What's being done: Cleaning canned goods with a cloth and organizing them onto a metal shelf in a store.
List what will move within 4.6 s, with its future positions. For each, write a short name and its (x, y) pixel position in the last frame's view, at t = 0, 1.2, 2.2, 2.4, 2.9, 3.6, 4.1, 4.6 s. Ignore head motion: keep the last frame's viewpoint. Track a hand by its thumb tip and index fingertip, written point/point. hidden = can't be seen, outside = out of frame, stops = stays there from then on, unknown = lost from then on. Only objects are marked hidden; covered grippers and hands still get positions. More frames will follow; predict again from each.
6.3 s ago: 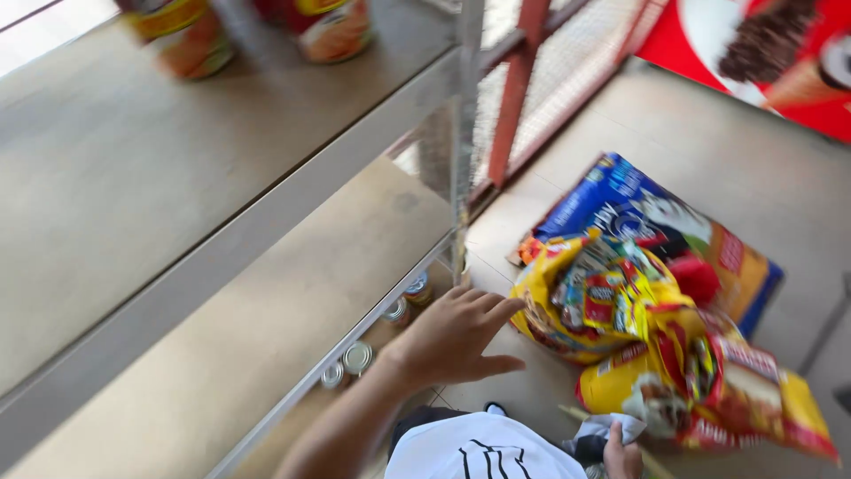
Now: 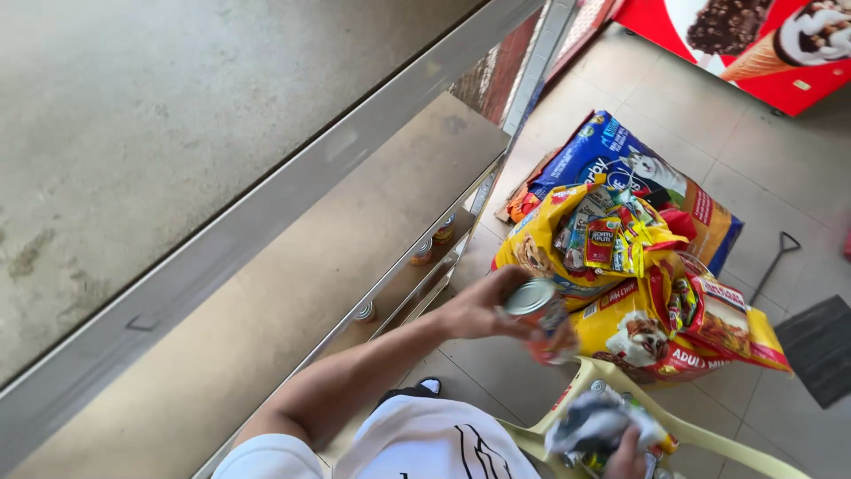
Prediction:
orange-labeled Argentina food can: (543, 319) hidden hidden (517, 312) (556, 295) hidden hidden hidden
grey cleaning cloth: (601, 426) (515, 287) (546, 276) (565, 293) (607, 272) (590, 251) (574, 241) (572, 264)
left hand: (534, 334)/(537, 283) (524, 270)/(537, 261) (529, 257)/(549, 276) (526, 263)/(548, 285) (577, 253)/(590, 265) (590, 245)/(602, 259) (581, 255)/(597, 267) (562, 252)/(581, 262)
right hand: (647, 415)/(634, 411) (497, 297)/(535, 243) (512, 303)/(554, 241) (547, 304)/(571, 260) (585, 277)/(626, 239) (563, 267)/(612, 223) (625, 368)/(596, 353) (662, 350)/(676, 298)

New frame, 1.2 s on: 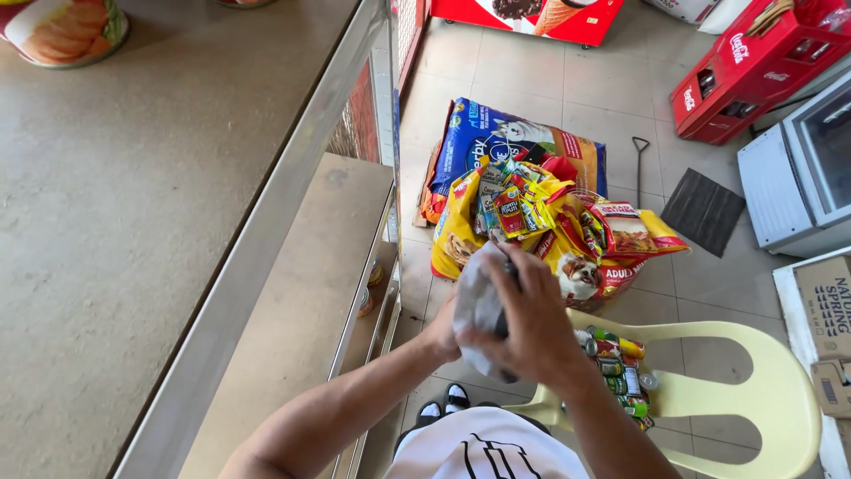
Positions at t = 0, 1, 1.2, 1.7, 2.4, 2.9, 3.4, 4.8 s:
orange-labeled Argentina food can: hidden hidden (489, 319) (517, 287) hidden hidden hidden (525, 274)
grey cleaning cloth: (481, 303) (506, 280) (527, 288) (557, 253) (537, 242) (516, 231) (520, 252) (562, 251)
left hand: (480, 275)/(488, 259) (481, 263)/(505, 273) (479, 268)/(507, 280) (521, 241)/(536, 246) (533, 233)/(548, 241) (527, 243)/(544, 247) (508, 245)/(527, 246) (518, 215)/(540, 240)
right hand: (468, 319)/(485, 254) (484, 319)/(501, 243) (516, 305)/(522, 254) (540, 265)/(563, 217) (519, 267)/(546, 207) (621, 362)/(591, 358) (643, 328)/(639, 276) (539, 258)/(556, 222)

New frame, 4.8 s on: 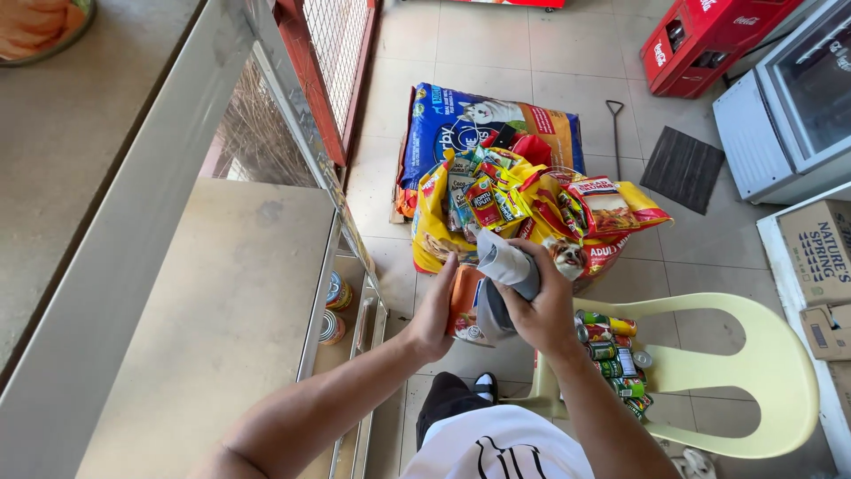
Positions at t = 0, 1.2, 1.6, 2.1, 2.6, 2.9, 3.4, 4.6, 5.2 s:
orange-labeled Argentina food can: (468, 305) (469, 319) (466, 314) (460, 312) (465, 317) (468, 317) (464, 325) hidden (474, 294)
grey cleaning cloth: (505, 277) (501, 319) (500, 291) (485, 296) (491, 292) (500, 291) (492, 301) (469, 298) (532, 285)
left hand: (451, 242)/(484, 262) (462, 271)/(496, 280) (453, 263)/(486, 282) (455, 250)/(487, 269) (451, 252)/(489, 271) (450, 257)/(493, 278) (459, 264)/(496, 283) (479, 274)/(491, 277) (470, 266)/(480, 270)
right hand: (481, 287)/(495, 245) (502, 352)/(509, 284) (489, 314)/(495, 257) (473, 329)/(485, 254) (479, 319)/(489, 248) (488, 318)/(494, 251) (492, 320)/(500, 257) (457, 347)/(486, 254) (515, 311)/(544, 251)

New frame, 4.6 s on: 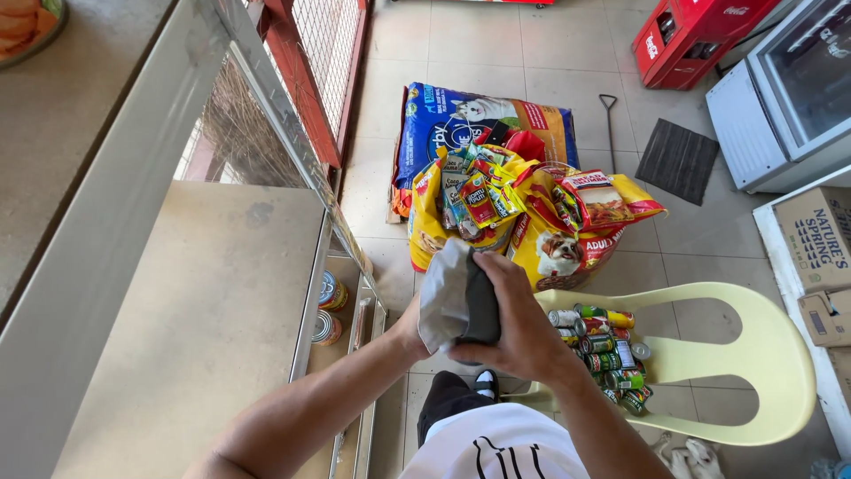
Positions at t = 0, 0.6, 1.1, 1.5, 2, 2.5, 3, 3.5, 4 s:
orange-labeled Argentina food can: hidden (465, 294) (445, 311) (450, 308) (471, 327) (467, 317) (460, 316) (463, 322) (454, 337)
grey cleaning cloth: (459, 298) (521, 283) (472, 297) (480, 298) (519, 278) (504, 282) (499, 293) (496, 293) (477, 301)
left hand: (469, 274)/(482, 277) (460, 266)/(471, 270) (449, 263)/(472, 278) (457, 266)/(473, 271) (475, 286)/(478, 283) (466, 277)/(480, 286) (467, 288)/(471, 276) (459, 278)/(473, 279) (465, 288)/(477, 300)
right hand: (448, 347)/(474, 253) (506, 310)/(532, 249) (455, 344)/(484, 252) (464, 335)/(489, 250) (510, 293)/(521, 247) (497, 307)/(499, 247) (477, 316)/(494, 242) (486, 307)/(491, 250) (462, 308)/(481, 256)

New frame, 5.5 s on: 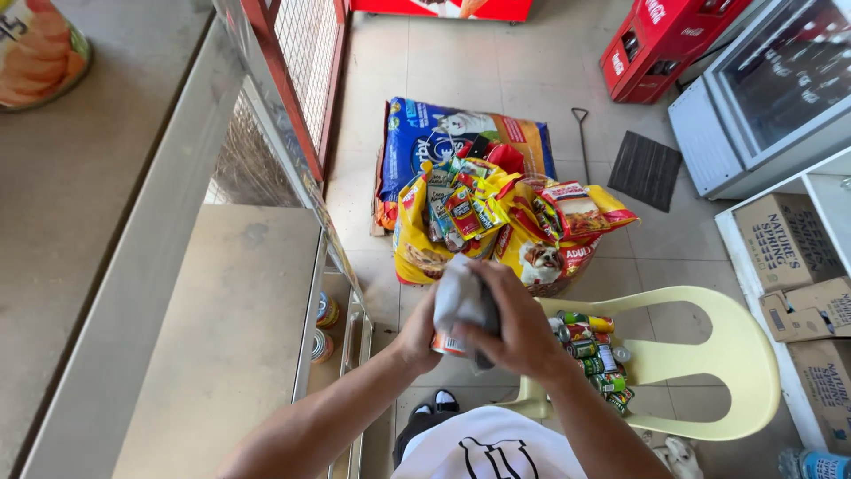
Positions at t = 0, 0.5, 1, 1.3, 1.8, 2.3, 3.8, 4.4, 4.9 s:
orange-labeled Argentina food can: (449, 335) (455, 316) (459, 325) (449, 338) (456, 330) hidden (460, 316) (456, 297) (456, 311)
grey cleaning cloth: (467, 303) (491, 284) (493, 298) (472, 302) (484, 288) (457, 312) (488, 269) (490, 299) (484, 306)
left hand: (445, 275)/(471, 297) (447, 263)/(470, 283) (448, 267)/(471, 295) (459, 297)/(470, 303) (450, 285)/(466, 295) (437, 281)/(456, 281) (439, 267)/(470, 287) (432, 255)/(474, 270) (458, 269)/(481, 280)
right hand: (456, 327)/(467, 267) (475, 308)/(493, 246) (481, 308)/(490, 263) (467, 321)/(482, 272) (471, 321)/(483, 259) (457, 369)/(465, 266) (475, 284)/(487, 240) (477, 314)/(494, 246) (478, 310)/(490, 251)

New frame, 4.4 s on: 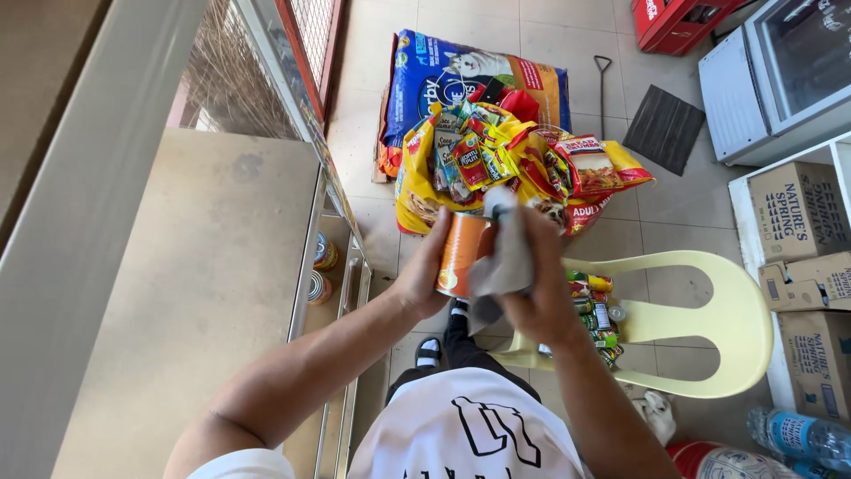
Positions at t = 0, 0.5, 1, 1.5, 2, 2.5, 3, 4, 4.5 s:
orange-labeled Argentina food can: (464, 255) (463, 270) (478, 283) (471, 275) (479, 282) (468, 293) (457, 304) hidden hidden
grey cleaning cloth: (503, 259) (494, 266) (526, 255) (515, 281) (498, 249) (468, 273) (484, 277) (454, 257) (454, 259)
left hand: (443, 209)/(484, 228) (469, 226)/(490, 239) (475, 233)/(493, 257) (459, 224)/(481, 242) (455, 232)/(490, 252) (467, 239)/(498, 238) (460, 241)/(497, 260) (443, 225)/(486, 235) (436, 230)/(478, 224)
right hand: (486, 274)/(512, 204) (487, 271)/(506, 209) (508, 267)/(533, 214) (488, 285)/(521, 225) (502, 259)/(484, 225) (441, 333)/(451, 262) (466, 296)/(486, 227) (491, 401)/(509, 410) (477, 311)/(491, 256)

